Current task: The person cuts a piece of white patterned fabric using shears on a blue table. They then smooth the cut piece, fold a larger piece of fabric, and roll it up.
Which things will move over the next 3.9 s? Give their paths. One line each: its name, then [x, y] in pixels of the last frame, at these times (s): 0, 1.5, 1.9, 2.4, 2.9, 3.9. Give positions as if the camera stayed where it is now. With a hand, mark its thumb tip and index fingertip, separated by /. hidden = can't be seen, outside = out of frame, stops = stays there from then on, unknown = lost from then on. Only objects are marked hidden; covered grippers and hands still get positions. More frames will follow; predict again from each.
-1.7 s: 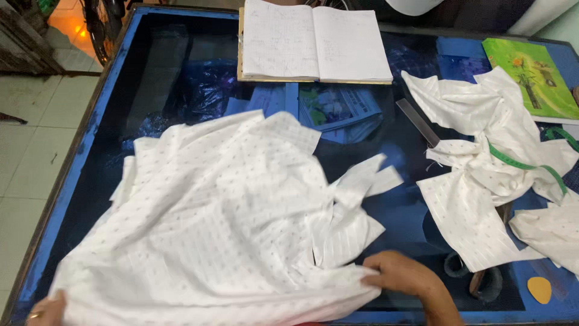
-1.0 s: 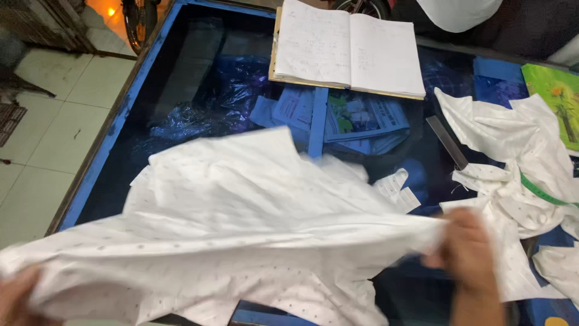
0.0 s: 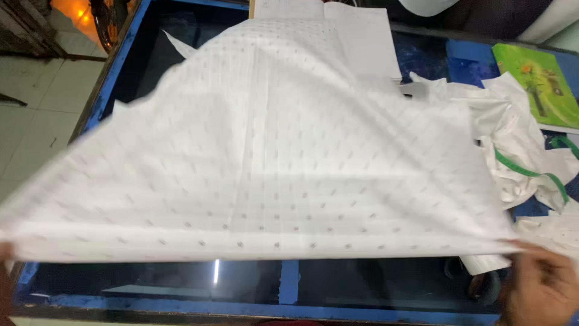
large white patterned fabric: [271, 158] [235, 171] [213, 181] [236, 193] [292, 194] [284, 219]
right hand: [526, 251]/[521, 254] [365, 182]/[384, 173] [296, 164]/[301, 160] [278, 208]/[296, 188] [330, 190]/[331, 178] [265, 277]/[268, 234]

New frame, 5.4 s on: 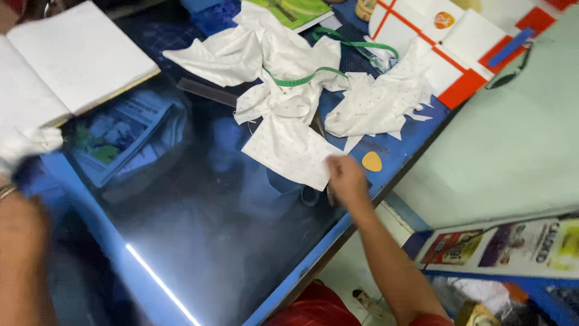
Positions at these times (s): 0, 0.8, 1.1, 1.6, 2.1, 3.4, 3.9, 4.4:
large white patterned fabric: [23, 147] outside stops
white shirt front panel: [380, 100] [215, 214] [237, 265] [209, 262] [181, 264] [186, 319] [255, 248] [40, 251]
left hand: [38, 189]/[14, 176] [205, 216]/[138, 174] [97, 324]/[86, 307] outside outside [203, 314]/[196, 267] outside outside
right hand: [329, 166]/[330, 164] [255, 192]/[248, 194] [202, 177]/[197, 176] [220, 313]/[218, 300] [245, 214]/[243, 216] [243, 250]/[239, 241] unknown

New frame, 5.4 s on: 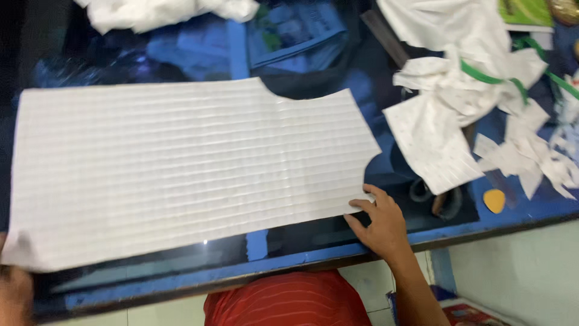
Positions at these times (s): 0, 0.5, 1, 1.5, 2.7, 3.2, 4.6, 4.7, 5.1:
white dotted sleeve piece: [421, 23] [421, 23] [421, 23] outside [291, 171] [272, 134] [248, 174] [247, 177] [267, 174]
left hand: [20, 245]/[29, 236] [228, 191]/[208, 161] [170, 197]/[152, 183] [180, 196]/[169, 189] [242, 164]/[240, 154] [122, 166]/[129, 133] [147, 142]/[130, 135] [153, 177]/[125, 156] [205, 178]/[217, 164]
right hand: [349, 217]/[354, 206] [301, 174]/[324, 143] [347, 102]/[355, 86] [449, 9]/[453, 2] [356, 163]/[350, 153] [419, 113]/[410, 103] [337, 145]/[347, 132] [337, 161]/[349, 141] [337, 172]/[337, 165]

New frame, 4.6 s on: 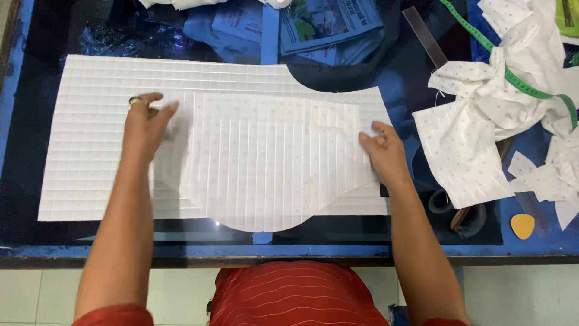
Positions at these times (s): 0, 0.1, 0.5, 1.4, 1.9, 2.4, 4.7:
white dotted sleeve piece: [267, 158] [265, 161] [285, 161] [307, 163] [309, 164] [312, 162] [350, 46]
white dotted shirt front panel: [529, 50] [529, 50] [529, 50] [529, 50] [529, 50] [529, 50] [574, 3]
left hand: [176, 113]/[161, 104] [177, 146]/[154, 123] [224, 155]/[238, 144] [274, 109]/[265, 97] [276, 135]/[259, 130] [288, 155]/[272, 157] [312, 146]/[304, 120]
right hand: [361, 143]/[374, 132] [359, 160]/[374, 141] [357, 170]/[357, 163] [347, 173]/[355, 174] [358, 170]/[371, 162] [356, 161]/[370, 152] outside

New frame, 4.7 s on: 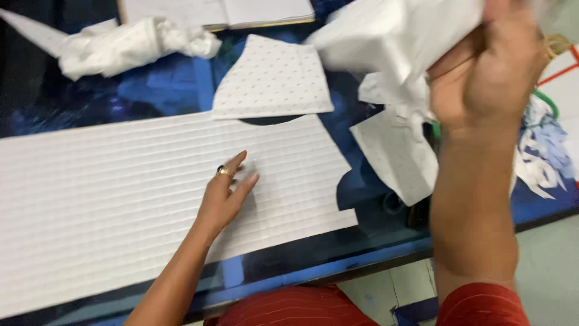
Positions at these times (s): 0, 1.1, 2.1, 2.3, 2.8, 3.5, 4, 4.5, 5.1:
white dotted shirt front panel: [403, 41] [259, 184] [235, 179] [252, 174] [285, 189] [181, 148] [191, 179] [182, 192] [202, 191]
left hand: [255, 180]/[245, 156] [202, 220]/[203, 223] [263, 210]/[249, 208] [188, 209]/[185, 207] [77, 228]/[80, 223] outside [31, 291]/[33, 279] [21, 323]/[23, 309] outside
right hand: outside [314, 211]/[320, 215] [304, 175]/[312, 167] [355, 137]/[368, 138] [446, 118]/[443, 118] [366, 186]/[368, 185] [336, 216]/[329, 208] [333, 232]/[326, 224] [344, 228]/[339, 219]

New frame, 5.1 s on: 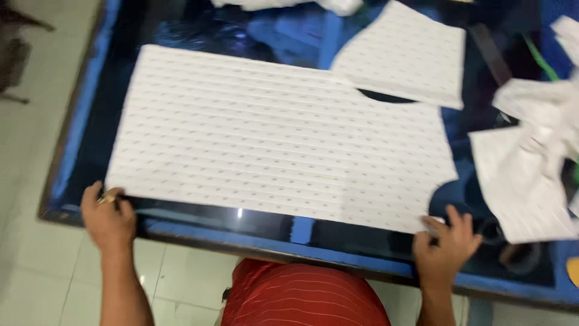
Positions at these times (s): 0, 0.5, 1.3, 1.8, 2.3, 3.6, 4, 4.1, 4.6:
white dotted shirt front panel: [285, 145] [306, 131] [268, 166] [263, 161] stops
wide white dotted shirt panel: [552, 109] [552, 109] [552, 109] [552, 109] [552, 109] hidden [432, 121] [399, 154] [328, 188]
left hand: [121, 205]/[121, 191] [114, 163]/[104, 162] [126, 179]/[103, 155] [307, 175]/[291, 140] [302, 156]/[265, 136] [383, 173]/[375, 139] [268, 185]/[267, 174] [239, 198]/[237, 187] [211, 232]/[232, 221]
right hand: [426, 234]/[424, 223] [385, 187]/[421, 172] [365, 209]/[402, 191] [367, 185]/[403, 162] [530, 156]/[560, 144] unknown

